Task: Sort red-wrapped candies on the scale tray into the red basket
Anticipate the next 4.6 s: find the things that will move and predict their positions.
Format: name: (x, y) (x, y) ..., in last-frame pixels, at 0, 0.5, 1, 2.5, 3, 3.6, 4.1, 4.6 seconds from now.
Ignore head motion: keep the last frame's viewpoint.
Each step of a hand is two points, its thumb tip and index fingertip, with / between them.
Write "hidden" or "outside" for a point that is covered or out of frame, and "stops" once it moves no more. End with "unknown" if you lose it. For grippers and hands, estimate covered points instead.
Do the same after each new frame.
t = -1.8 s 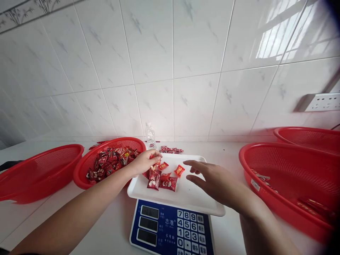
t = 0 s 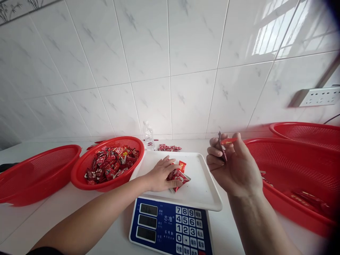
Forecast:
red and white square candy packet: (180, 178) (183, 187) (181, 178) hidden hidden (186, 182) hidden hidden
dark red candy packet: (159, 174) (163, 178) (167, 182) (171, 186) stops
dark red candy packet: (221, 148) (219, 150) (210, 153) (139, 148) (135, 150) (137, 154) (136, 156) (132, 158)
small bright red candy with gold lettering: (228, 141) (225, 141) (214, 145) (131, 141) (126, 141) (130, 143) (130, 144) (127, 145)
small orange-red candy: (182, 166) (181, 167) (181, 166) (181, 166) (181, 166) (181, 166) (177, 167) (175, 166)
small orange-red candy: (164, 162) (164, 162) (164, 162) (164, 162) (160, 168) (149, 165) stops
small red candy: (164, 173) (164, 173) (164, 173) (162, 178) (159, 178) stops
left hand: (184, 184)/(181, 170) (189, 177)/(184, 166) (169, 144)/(173, 146) (129, 144)/(134, 134) (125, 143)/(130, 134) (127, 144)/(134, 136) (128, 144)/(133, 140) (125, 144)/(129, 140)
right hand: (234, 130)/(221, 142) (230, 131)/(218, 142) (223, 133)/(209, 143) (172, 186)/(167, 187) (163, 173)/(161, 166) (189, 190)/(177, 173) (178, 195)/(167, 178) (167, 178)/(161, 170)

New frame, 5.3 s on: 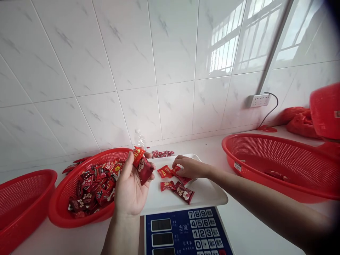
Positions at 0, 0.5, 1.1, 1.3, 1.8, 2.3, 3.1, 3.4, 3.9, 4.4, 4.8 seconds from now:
red and white square candy packet: (184, 178) (184, 178) hidden hidden hidden (187, 178) (186, 172) stops
dark red candy packet: (183, 192) (183, 192) (183, 192) (183, 192) (183, 192) (183, 193) (181, 184) stops
dark red candy packet: (145, 171) (147, 172) (147, 173) (147, 173) (147, 173) (149, 173) (152, 174) (156, 180) (177, 196) (186, 208) (168, 175)
small bright red candy with gold lettering: (138, 156) (140, 157) (140, 156) (140, 157) (140, 158) (142, 157) (145, 157) (155, 157) (179, 176) (191, 186) (208, 173)
small orange-red candy: (165, 171) (165, 171) (165, 171) (165, 171) (162, 173) (173, 170) stops
small red candy: (167, 186) (167, 186) (167, 186) (165, 186) (169, 182) (169, 175) stops
small bright red candy with gold lettering: hidden hidden hidden hidden hidden hidden hidden hidden (202, 185) (204, 189) (218, 175)
left hand: (133, 155)/(142, 151) (135, 155)/(146, 152) (135, 154)/(146, 152) (135, 155)/(146, 152) (136, 155)/(146, 152) (137, 155)/(146, 153) (142, 154)/(150, 154) (154, 154)/(157, 158) (186, 174)/(184, 175) (199, 187)/(198, 192) (170, 176)/(171, 167)
right hand: (177, 173)/(172, 170) (175, 168)/(173, 172) (169, 178)/(168, 182) (169, 188)/(167, 193) (165, 176)/(166, 180) (187, 188)/(187, 195) (191, 177)/(192, 183) (197, 167)/(196, 173) (197, 186)/(192, 183) (197, 194)/(197, 197) (213, 172)/(212, 183)

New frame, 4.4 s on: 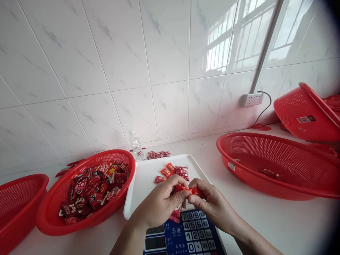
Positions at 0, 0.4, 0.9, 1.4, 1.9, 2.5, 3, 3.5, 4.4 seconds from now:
dark red candy packet: (175, 186) (175, 186) (175, 186) (175, 186) (175, 186) (175, 186) (180, 187) (181, 188) (183, 191)
dark red candy packet: (176, 212) (160, 177) (167, 197) (167, 188) (165, 188) hidden hidden hidden (164, 187)
small bright red candy with gold lettering: (182, 189) (200, 175) (198, 178) (195, 180) (187, 182) (191, 182) (195, 176) (199, 171) (198, 173)
small bright red candy with gold lettering: (194, 191) (210, 176) (208, 179) (207, 182) (198, 183) (202, 182) (206, 178) (212, 174) (209, 175)
left hand: (189, 190)/(189, 194) (162, 178)/(164, 170) (166, 191)/(170, 189) (168, 187)/(172, 178) (164, 189)/(172, 176) (168, 181)/(170, 175) (188, 193)/(187, 183) (195, 191)/(191, 173) (173, 176)/(170, 163)
right hand: (187, 197)/(188, 200) (205, 174)/(204, 185) (202, 176)/(202, 185) (199, 179)/(199, 186) (193, 183)/(191, 184) (194, 182)/(192, 183) (199, 176)/(197, 178) (204, 172)/(201, 175) (203, 174)/(200, 177)

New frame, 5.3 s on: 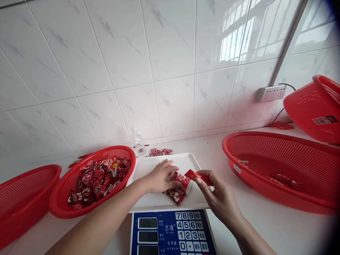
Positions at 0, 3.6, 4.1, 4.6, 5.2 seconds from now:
red and white square candy packet: (182, 181) (179, 173) stops
dark red candy packet: (176, 194) (169, 181) (169, 180) (165, 177) (164, 178)
small bright red candy with gold lettering: (192, 176) hidden hidden hidden (161, 218)
small bright red candy with gold lettering: (205, 179) hidden hidden hidden (148, 226)
right hand: (196, 176)/(195, 178) (173, 209)/(171, 192) (176, 207)/(172, 188) (166, 204)/(160, 189) (164, 198)/(158, 199)

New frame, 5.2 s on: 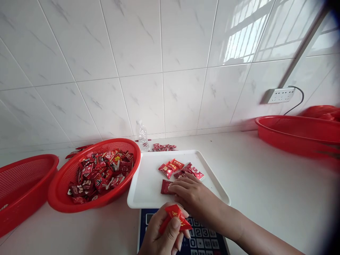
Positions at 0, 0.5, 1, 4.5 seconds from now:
dark red candy packet: (180, 175) (182, 178) (185, 181) hidden
dark red candy packet: (167, 187) (172, 187) (173, 181) hidden
right hand: (175, 195)/(168, 195) (179, 184)/(171, 188) (190, 183)/(180, 170) (193, 210)/(179, 197)

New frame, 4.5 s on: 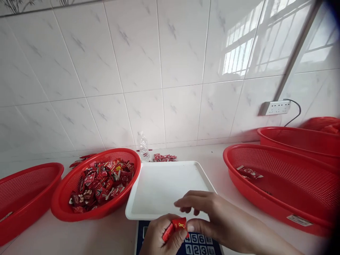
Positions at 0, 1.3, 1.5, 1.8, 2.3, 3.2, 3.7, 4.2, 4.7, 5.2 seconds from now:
dark red candy packet: hidden hidden hidden hidden hidden hidden (181, 204) (181, 204) (187, 205) (187, 197)
handful of red and white candies: hidden hidden hidden hidden hidden (120, 171) (161, 169) (169, 185) (165, 194) (166, 195)
right hand: (186, 221)/(174, 208) (188, 192)/(176, 189) (189, 189)/(178, 182) stops

